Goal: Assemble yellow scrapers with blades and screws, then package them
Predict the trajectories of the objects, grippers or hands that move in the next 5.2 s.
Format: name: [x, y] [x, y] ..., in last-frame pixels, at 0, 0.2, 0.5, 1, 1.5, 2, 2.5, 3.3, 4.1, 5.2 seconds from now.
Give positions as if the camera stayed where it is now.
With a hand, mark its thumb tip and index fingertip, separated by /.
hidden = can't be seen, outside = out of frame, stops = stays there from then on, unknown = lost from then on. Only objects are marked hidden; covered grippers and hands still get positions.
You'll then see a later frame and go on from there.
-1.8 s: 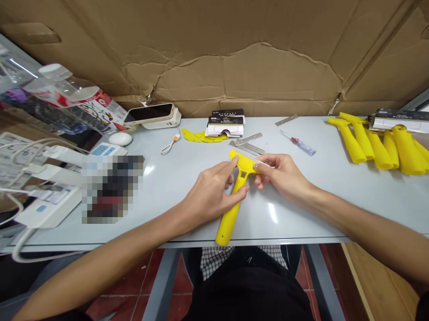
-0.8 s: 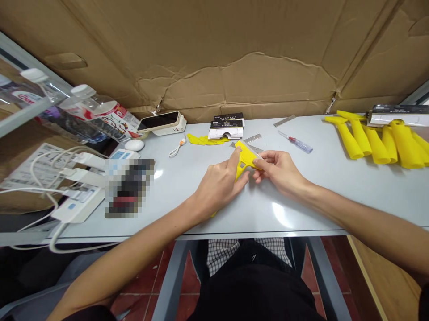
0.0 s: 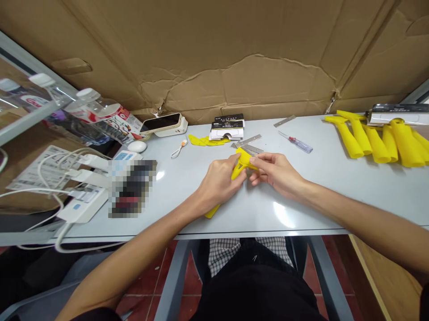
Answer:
yellow scraper: [235, 174] [233, 172] [220, 185] [222, 180] [221, 180] [222, 183] [226, 186] [226, 189] [226, 187] [219, 181]
small metal screw: hidden hidden hidden hidden hidden hidden [250, 167] [251, 169] [249, 166] [241, 157]
left hand: [244, 170]/[243, 162] [240, 170]/[241, 162] [240, 171]/[238, 170] [237, 172]/[230, 178] [237, 172]/[228, 179] [238, 174]/[230, 181] [240, 178]/[233, 184] [243, 180]/[235, 185] [242, 180]/[235, 183] [233, 168]/[227, 175]
right hand: [248, 158]/[251, 162] [252, 149]/[251, 159] [264, 138]/[262, 144] [279, 146]/[275, 146] [288, 156]/[284, 157] [283, 151]/[281, 155] [254, 166]/[252, 169] [253, 168]/[256, 167] [250, 164]/[257, 161] [271, 135]/[271, 137]

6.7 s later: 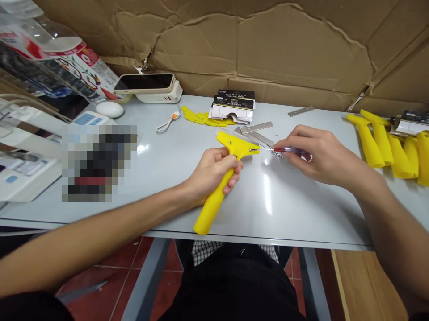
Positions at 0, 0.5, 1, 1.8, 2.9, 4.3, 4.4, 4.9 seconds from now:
right hand: [285, 154]/[273, 150] [294, 159]/[280, 154] [295, 161]/[278, 161] [290, 158]/[286, 155] [292, 157]/[291, 152] [291, 161]/[292, 155] [290, 163]/[292, 154] [291, 161]/[294, 151]

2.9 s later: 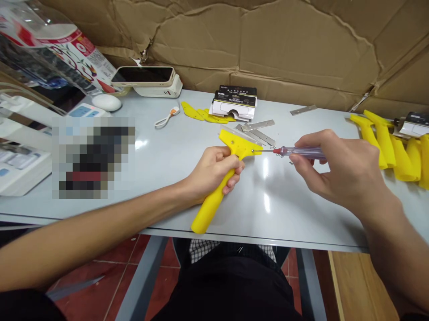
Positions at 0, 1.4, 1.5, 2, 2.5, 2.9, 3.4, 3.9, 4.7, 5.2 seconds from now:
right hand: [295, 157]/[293, 152] [293, 161]/[295, 154] [292, 162]/[295, 154] [293, 161]/[297, 151] [293, 163]/[297, 150] [295, 160]/[294, 151] [292, 165]/[298, 154] stops

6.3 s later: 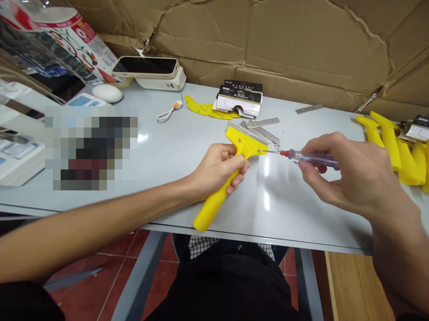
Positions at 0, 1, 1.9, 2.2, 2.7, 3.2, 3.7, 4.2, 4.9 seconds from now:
yellow scraper: [230, 176] [229, 175] [230, 175] [231, 171] [230, 170] [229, 169] [241, 167] [239, 166] [234, 165]
clear-handled screwdriver: [298, 156] [298, 157] [296, 163] [304, 146] [325, 141] [322, 141] [320, 141] [319, 140] [323, 143]
small metal screw: [259, 151] [258, 150] [259, 150] [258, 144] [259, 144] [259, 144] [246, 135] [233, 126] [231, 125]
left hand: [247, 167]/[243, 171] [249, 166]/[244, 169] [250, 164]/[244, 167] [248, 158]/[245, 166] [248, 156]/[244, 166] [248, 156]/[244, 166] [248, 142]/[253, 137] [253, 145]/[249, 135] [251, 140]/[248, 133]
right hand: [302, 162]/[302, 155] [297, 165]/[300, 156] [295, 166]/[281, 153] [309, 153]/[297, 146] [322, 144]/[316, 140] [319, 143]/[314, 140] [316, 144]/[313, 141] [315, 143]/[313, 140] [321, 131]/[313, 133]

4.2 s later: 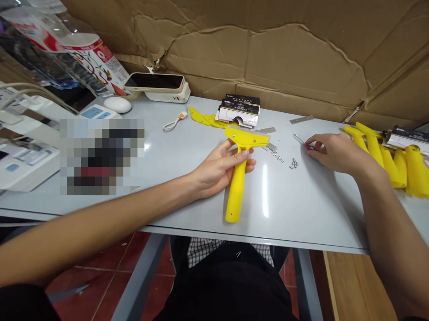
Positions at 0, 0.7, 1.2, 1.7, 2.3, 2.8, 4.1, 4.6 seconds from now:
yellow scraper: [239, 171] [235, 170] [233, 172] [233, 170] [232, 171] [234, 174] [238, 182] [238, 183]
small metal screw: [235, 136] [233, 135] [240, 135] [241, 134] [240, 134] [243, 137] [251, 150] [251, 149]
small metal nut: hidden hidden hidden hidden [285, 154] [288, 147] [263, 166] [265, 166]
left hand: [252, 152]/[249, 143] [251, 148]/[247, 141] [258, 157]/[254, 148] [258, 160]/[253, 149] [259, 159]/[253, 146] [260, 161]/[256, 150] [266, 177]/[259, 166] [266, 177]/[261, 165]
right hand: [308, 150]/[306, 148] [312, 139]/[306, 141] [288, 154]/[278, 156] [287, 159]/[281, 162] [286, 155]/[285, 159] [287, 147]/[288, 151] [267, 165]/[266, 169] [270, 161]/[268, 165]

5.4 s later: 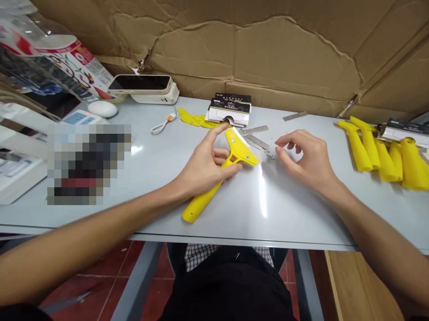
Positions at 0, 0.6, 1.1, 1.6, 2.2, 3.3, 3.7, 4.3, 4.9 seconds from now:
yellow scraper: [221, 176] [224, 177] [226, 179] [225, 176] [227, 172] [225, 168] [229, 173] [229, 173] [236, 182]
small metal screw: [233, 140] [233, 141] [234, 143] [235, 144] [244, 147] [258, 151] [262, 158] [263, 157] [268, 165]
small metal screw: hidden hidden hidden hidden hidden hidden hidden [285, 156] [272, 153]
left hand: [245, 167]/[231, 127] [247, 170]/[241, 131] [242, 169]/[248, 157] [243, 175]/[252, 158] [240, 169]/[256, 158] [241, 152]/[237, 143] [247, 158]/[240, 148] [246, 159]/[240, 149] [253, 166]/[248, 159]
right hand: [280, 149]/[275, 150] [258, 163]/[256, 154] [259, 162]/[256, 154] [259, 161]/[260, 153] [261, 162]/[261, 155] [299, 155]/[291, 157] [292, 159]/[285, 162] [291, 157]/[285, 162] [273, 155]/[273, 158]

